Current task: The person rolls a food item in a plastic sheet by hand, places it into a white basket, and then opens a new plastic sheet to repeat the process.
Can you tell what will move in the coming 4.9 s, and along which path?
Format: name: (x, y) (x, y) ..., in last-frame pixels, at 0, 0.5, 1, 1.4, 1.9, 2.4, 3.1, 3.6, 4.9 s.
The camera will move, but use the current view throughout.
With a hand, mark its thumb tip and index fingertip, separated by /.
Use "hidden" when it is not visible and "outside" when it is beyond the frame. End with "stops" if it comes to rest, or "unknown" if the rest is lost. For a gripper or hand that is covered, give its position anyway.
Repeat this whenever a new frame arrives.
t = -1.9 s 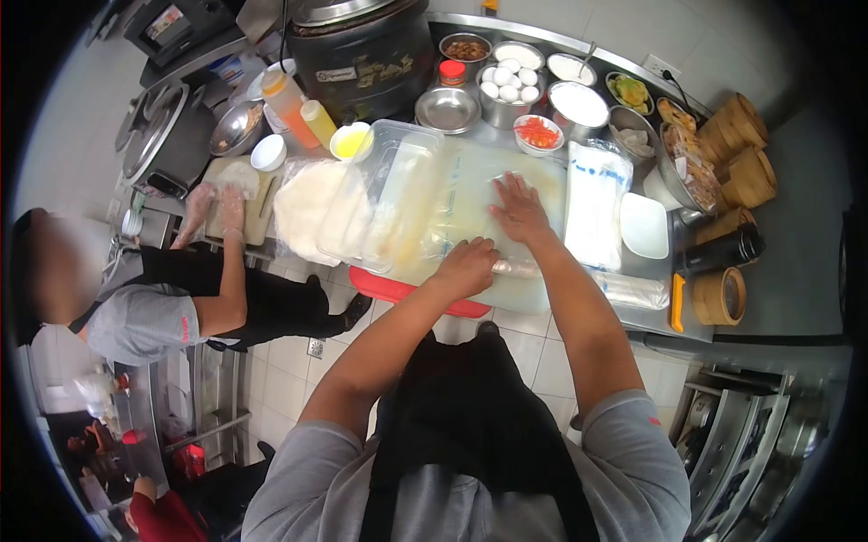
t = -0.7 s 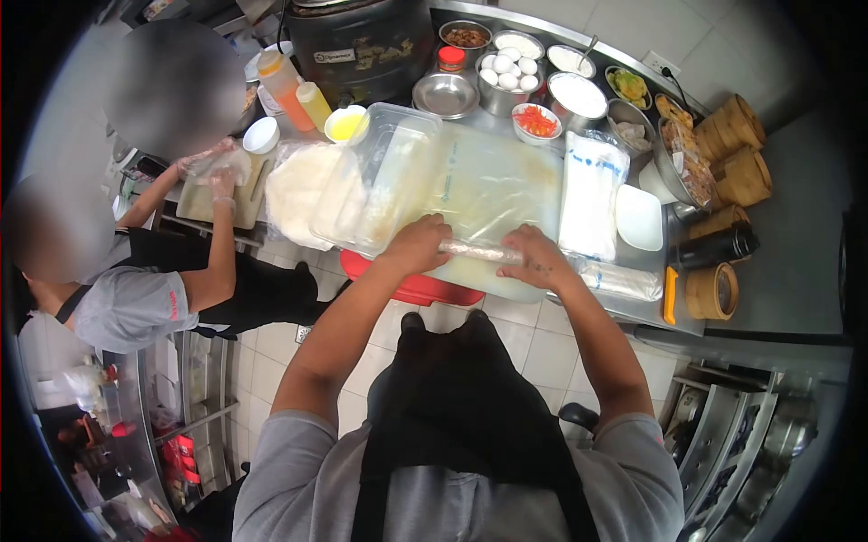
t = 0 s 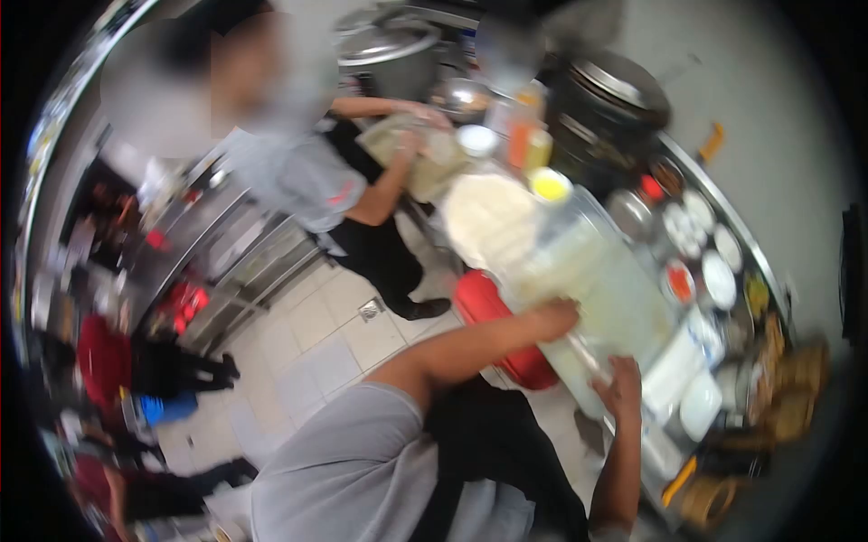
clear plastic sheet with blue print: (617, 325) (608, 342) (608, 342) (617, 328) (613, 323) (612, 322) (615, 327) (612, 330) hidden
left hand: (561, 324)/(563, 320) (484, 363)/(487, 345) (452, 378)/(450, 374) (546, 334)/(539, 317) (548, 309)/(541, 310) (545, 306)/(537, 303) (572, 333)/(568, 329) (507, 362)/(509, 355) (336, 399)/(330, 394)
right hand: (595, 381)/(610, 358) (518, 394)/(519, 371) (518, 391)/(521, 371) (577, 363)/(595, 343) (580, 361)/(591, 347) (581, 360)/(590, 347) (581, 366)/(592, 351) (540, 392)/(549, 379) (494, 371)/(503, 372)

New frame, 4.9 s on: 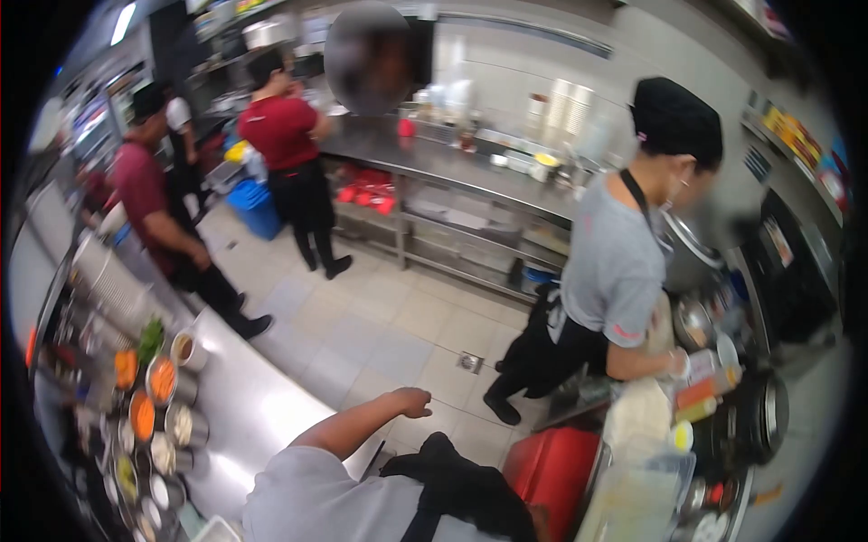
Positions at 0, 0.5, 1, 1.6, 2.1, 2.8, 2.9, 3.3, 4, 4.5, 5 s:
left hand: (430, 412)/(425, 401) (389, 423)/(380, 418) (385, 422)/(376, 421) (383, 425)/(375, 423) (380, 425)/(373, 423) (380, 426)/(373, 423) (380, 425)/(374, 422) (381, 426)/(374, 423) (383, 424)/(375, 421) (390, 424)/(383, 424) (388, 425)/(381, 425)
right hand: (519, 503)/(520, 509) (517, 489)/(517, 497) (500, 491)/(503, 498) (480, 480)/(486, 487) (464, 478)/(474, 486) (459, 477)/(468, 484) (457, 477)/(467, 484) (456, 479)/(465, 486) (463, 495)/(474, 488) (463, 501)/(474, 506) (474, 507)/(483, 511)

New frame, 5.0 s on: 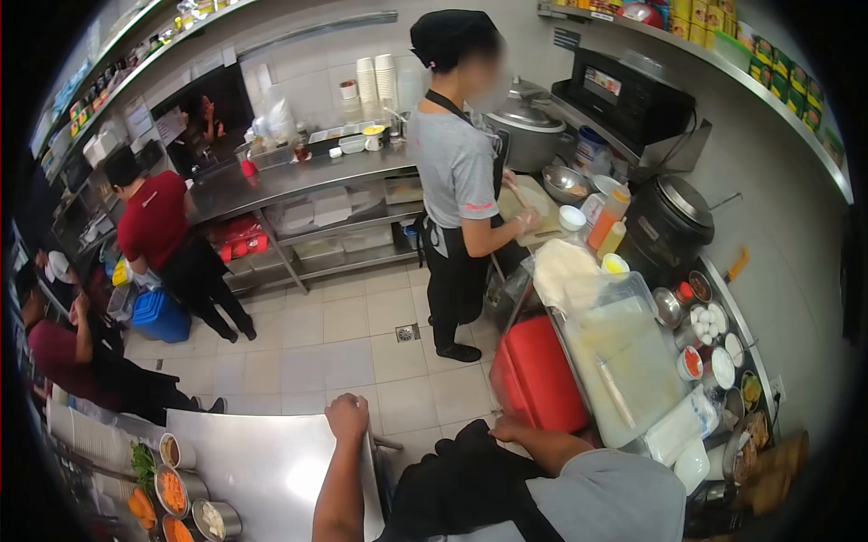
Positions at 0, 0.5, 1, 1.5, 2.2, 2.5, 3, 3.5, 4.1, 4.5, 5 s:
right hand: (486, 429)/(497, 429) (479, 425)/(483, 426) (452, 426)/(461, 424) (452, 423)/(461, 420) (334, 378)/(343, 374) outside/(195, 519) unknown

